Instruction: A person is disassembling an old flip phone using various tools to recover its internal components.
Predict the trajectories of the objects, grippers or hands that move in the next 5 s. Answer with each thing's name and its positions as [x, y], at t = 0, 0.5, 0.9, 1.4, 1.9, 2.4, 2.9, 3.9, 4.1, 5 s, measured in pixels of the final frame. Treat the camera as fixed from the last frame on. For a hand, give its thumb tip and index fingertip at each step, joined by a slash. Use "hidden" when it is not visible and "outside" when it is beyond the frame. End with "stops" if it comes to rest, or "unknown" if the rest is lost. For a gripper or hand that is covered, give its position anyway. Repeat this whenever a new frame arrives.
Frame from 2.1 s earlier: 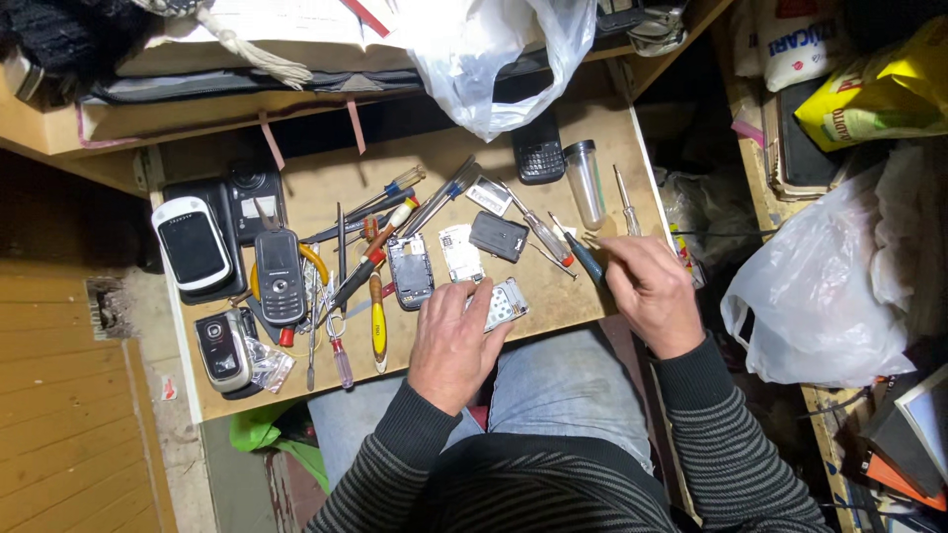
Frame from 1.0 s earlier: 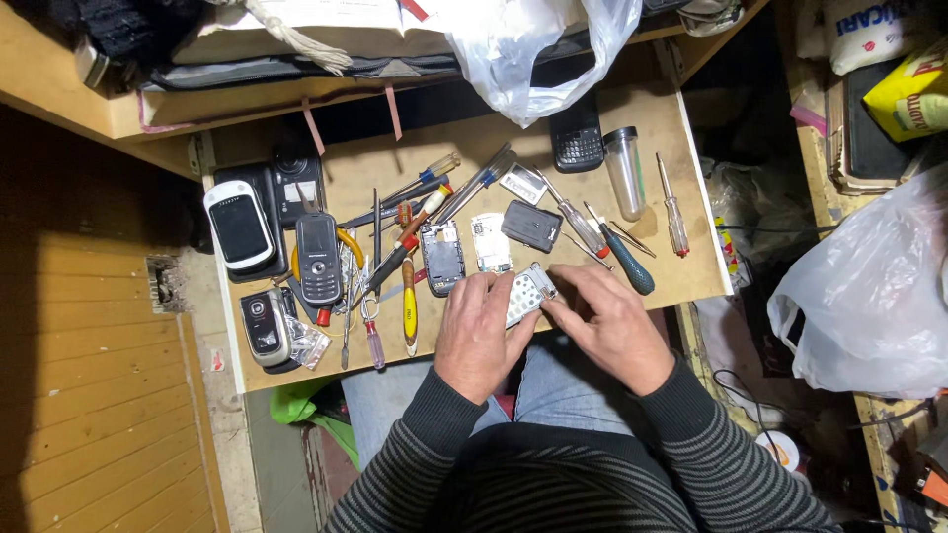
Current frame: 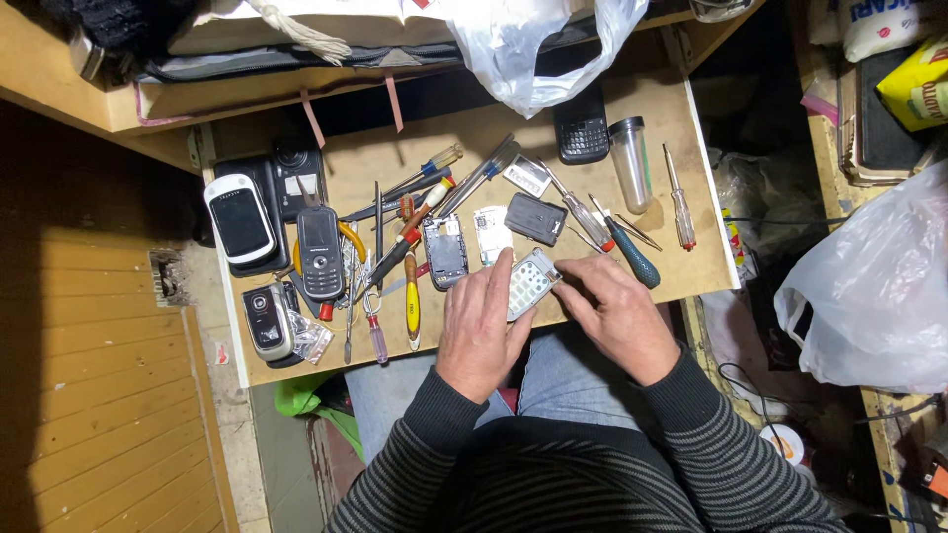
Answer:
black and silver flip phone: [527, 284] [526, 284] [526, 280] [546, 260] [553, 258] [557, 254] [551, 253] [547, 260] [547, 260] [535, 262]
black keypad with white backing: [527, 286] [526, 284] [530, 274] [571, 247] [584, 239] [593, 234] [591, 246] [587, 262] [587, 262] [573, 275]
left hand: [528, 312]/[507, 250] [553, 311]/[514, 251] [540, 307]/[513, 259] [530, 303]/[507, 262] [528, 304]/[508, 260] [521, 303]/[500, 252] [506, 285]/[480, 234] [492, 278]/[471, 231] [492, 278]/[471, 230] [475, 264]/[464, 227]
right hand: [555, 287]/[551, 263] [544, 304]/[535, 276] [542, 295]/[535, 277] [581, 268]/[575, 270] [591, 259]/[582, 256] [602, 254]/[590, 257] [590, 267]/[586, 264] [582, 285]/[578, 277] [579, 285]/[576, 277] [578, 288]/[568, 279]

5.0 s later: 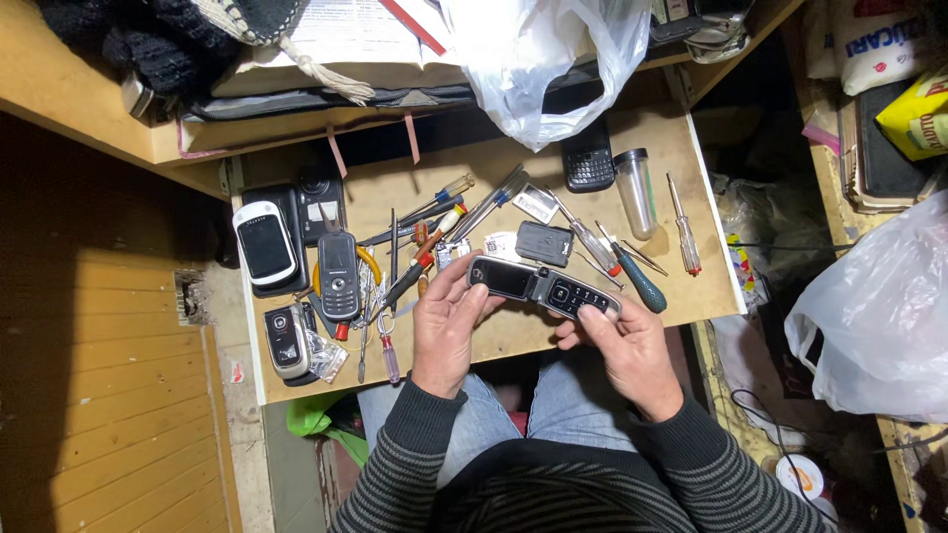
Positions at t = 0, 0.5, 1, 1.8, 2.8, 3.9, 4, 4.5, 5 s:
black and silver flip phone: [542, 286] [530, 291] [524, 294] [519, 312] [515, 307] [515, 312] [515, 313] [520, 315] [518, 307]
black keypad with white backing: [579, 299] [564, 310] [558, 324] [548, 348] [551, 322] [550, 338] [552, 339] [561, 337] [559, 316]
left hand: [484, 287]/[475, 252] [493, 289]/[471, 247] [527, 304]/[457, 248] [514, 332]/[459, 235] [514, 332]/[459, 235] [512, 335]/[466, 237] [513, 340]/[467, 237] [516, 350]/[475, 237] [514, 340]/[485, 255]
right hand: [584, 311]/[574, 303] [563, 328]/[557, 301] [551, 336]/[543, 308] [540, 355]/[534, 324] [555, 342]/[546, 313] [534, 365]/[540, 303] [535, 366]/[543, 300] [548, 360]/[544, 305] [582, 329]/[541, 304]

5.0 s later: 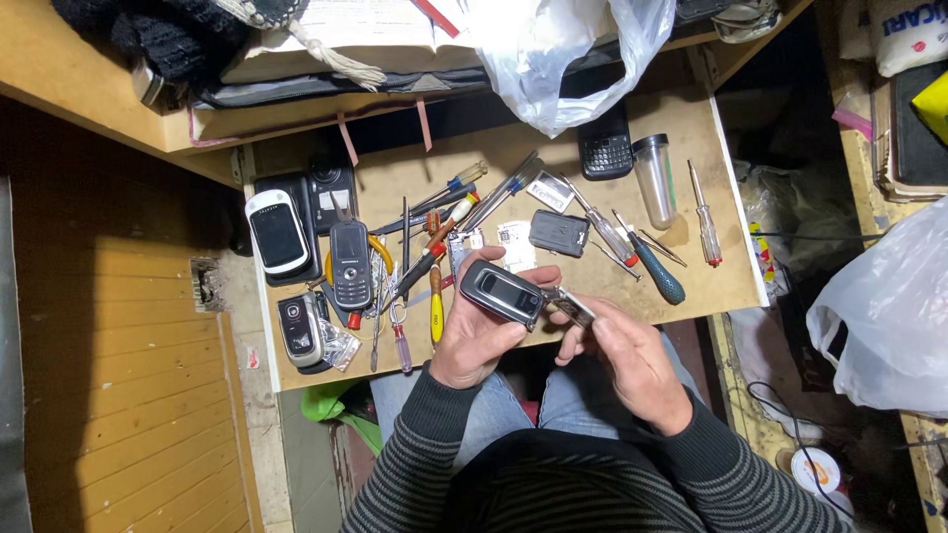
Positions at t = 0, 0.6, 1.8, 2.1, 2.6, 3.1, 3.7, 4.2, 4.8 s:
black and silver flip phone: [532, 299] [543, 289] [545, 290] [549, 293] [543, 299] [539, 286] [541, 282] [538, 278] [517, 289]
black keypad with white backing: [573, 308] [578, 315] [579, 312] [582, 311] [576, 331] [568, 314] [568, 306] [600, 283] [600, 283]
left hand: [527, 333]/[497, 245] [500, 271]/[506, 264] [498, 272]/[501, 265] [501, 281]/[504, 273] [505, 285]/[508, 280] [495, 273]/[500, 259] [494, 263]/[498, 256] [481, 266]/[484, 254] [468, 269]/[480, 226]
right hand: [598, 322]/[555, 295] [601, 297]/[570, 272] [594, 306]/[577, 271] [593, 303]/[565, 272] [578, 322]/[550, 304] [577, 318]/[556, 291] [580, 304]/[557, 290] [577, 312]/[580, 286] [549, 332]/[560, 287]

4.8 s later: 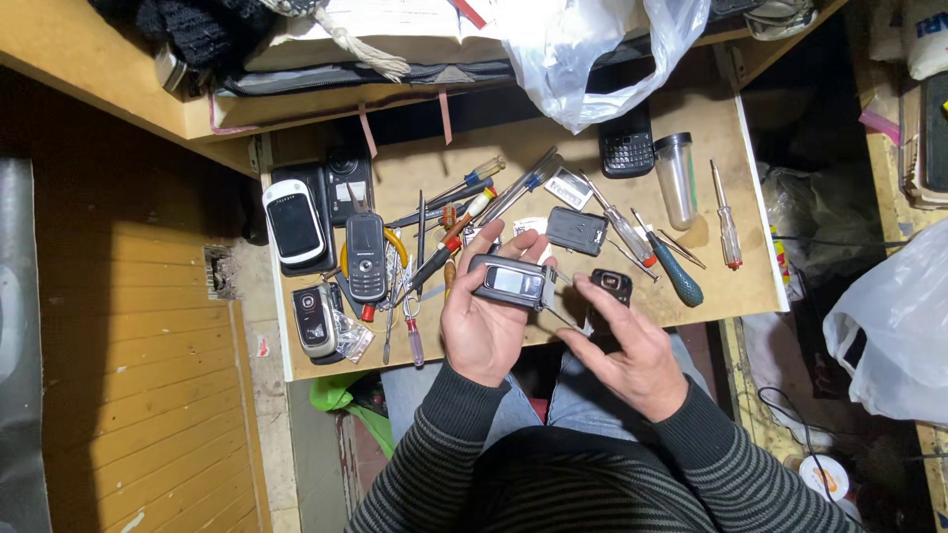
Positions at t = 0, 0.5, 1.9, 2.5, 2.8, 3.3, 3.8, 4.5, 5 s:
black and silver flip phone: [533, 289] [519, 286] [493, 301] [480, 310] [478, 309] [488, 307] [536, 312] [561, 304] [567, 304]
black keypad with white backing: [610, 287] [606, 271] [596, 275] [565, 243] [534, 217] [532, 226] stops
left hand: [484, 267]/[497, 224] [484, 273]/[502, 228] [444, 295]/[475, 240] [429, 303]/[458, 246] [426, 304]/[455, 246] [436, 304]/[465, 250] [469, 304]/[494, 260] [519, 333]/[518, 281] [532, 329]/[522, 287]
right hand: [564, 334]/[577, 288] [563, 321]/[579, 266] [610, 290]/[605, 275] [578, 264]/[577, 255] [546, 240]/[543, 233] [529, 344]/[535, 272] [573, 335]/[573, 284] [604, 320]/[600, 273] [681, 190]/[712, 165]

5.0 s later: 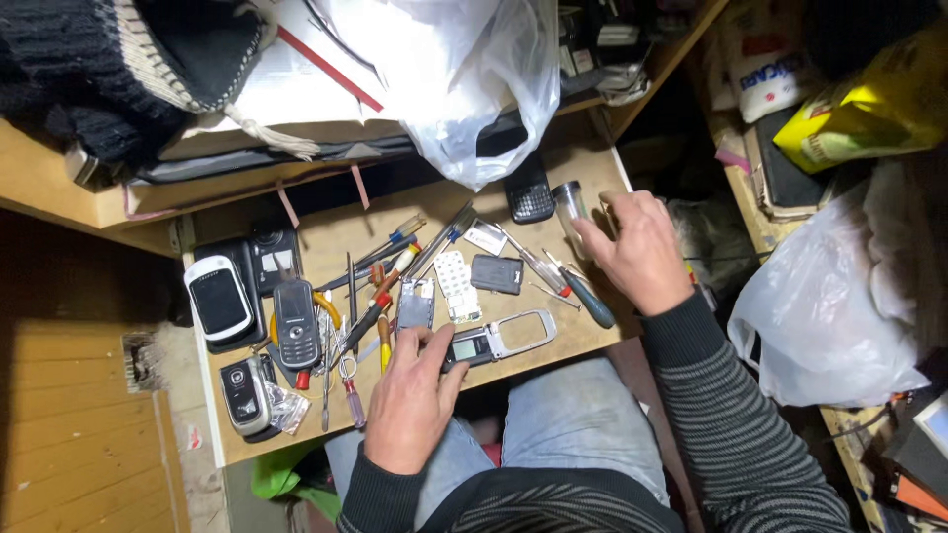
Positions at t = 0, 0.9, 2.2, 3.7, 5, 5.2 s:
clear plastic tube: [572, 218] [470, 346] [480, 345] [450, 335] [439, 333] [441, 332]
green and black cap: [564, 190] [480, 321] [547, 279] [579, 233] stops
left hand: [465, 368]/[451, 330] [496, 346]/[479, 314] [502, 358]/[484, 321] [475, 341]/[456, 306] [464, 341]/[444, 303] [467, 341]/[447, 303]
right hand: [576, 227]/[598, 204] [508, 337]/[504, 294] [536, 309]/[526, 271] [509, 268]/[511, 264] stops

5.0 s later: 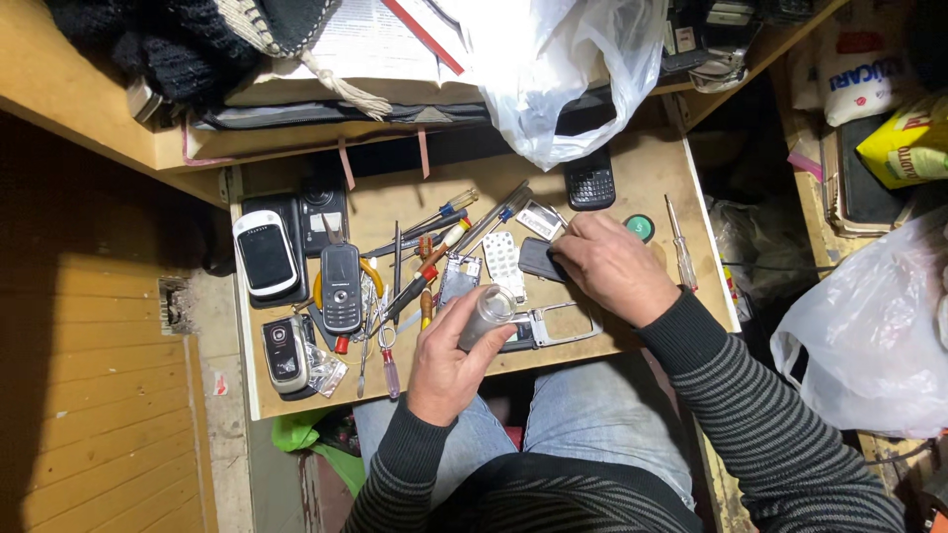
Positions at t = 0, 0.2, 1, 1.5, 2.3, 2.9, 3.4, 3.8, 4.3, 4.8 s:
clear plastic tube: [487, 318] [490, 317] [493, 321] [513, 321] [513, 335] [516, 343] [535, 342] [558, 340] [569, 339] [656, 220]
green and black cap: [638, 228] [638, 228] [625, 232] [616, 235] [537, 321] [541, 321] [560, 326] [585, 325] [611, 272] [632, 229]
left hand: [511, 329]/[494, 287] [514, 329]/[497, 288] [520, 334]/[504, 290] [535, 334]/[520, 288] [534, 350]/[530, 306] [538, 352]/[537, 311] [558, 358]/[552, 316] [578, 358]/[570, 311] [567, 354]/[567, 305] [503, 330]/[496, 308]
right hand: [561, 258]/[561, 253] [559, 258]/[559, 254] [590, 256]/[584, 241] [613, 263]/[605, 221] [546, 339]/[520, 302] [541, 342]/[542, 310] [560, 351]/[556, 314] [573, 342]/[583, 319] [576, 356]/[556, 323] [630, 247]/[654, 225]

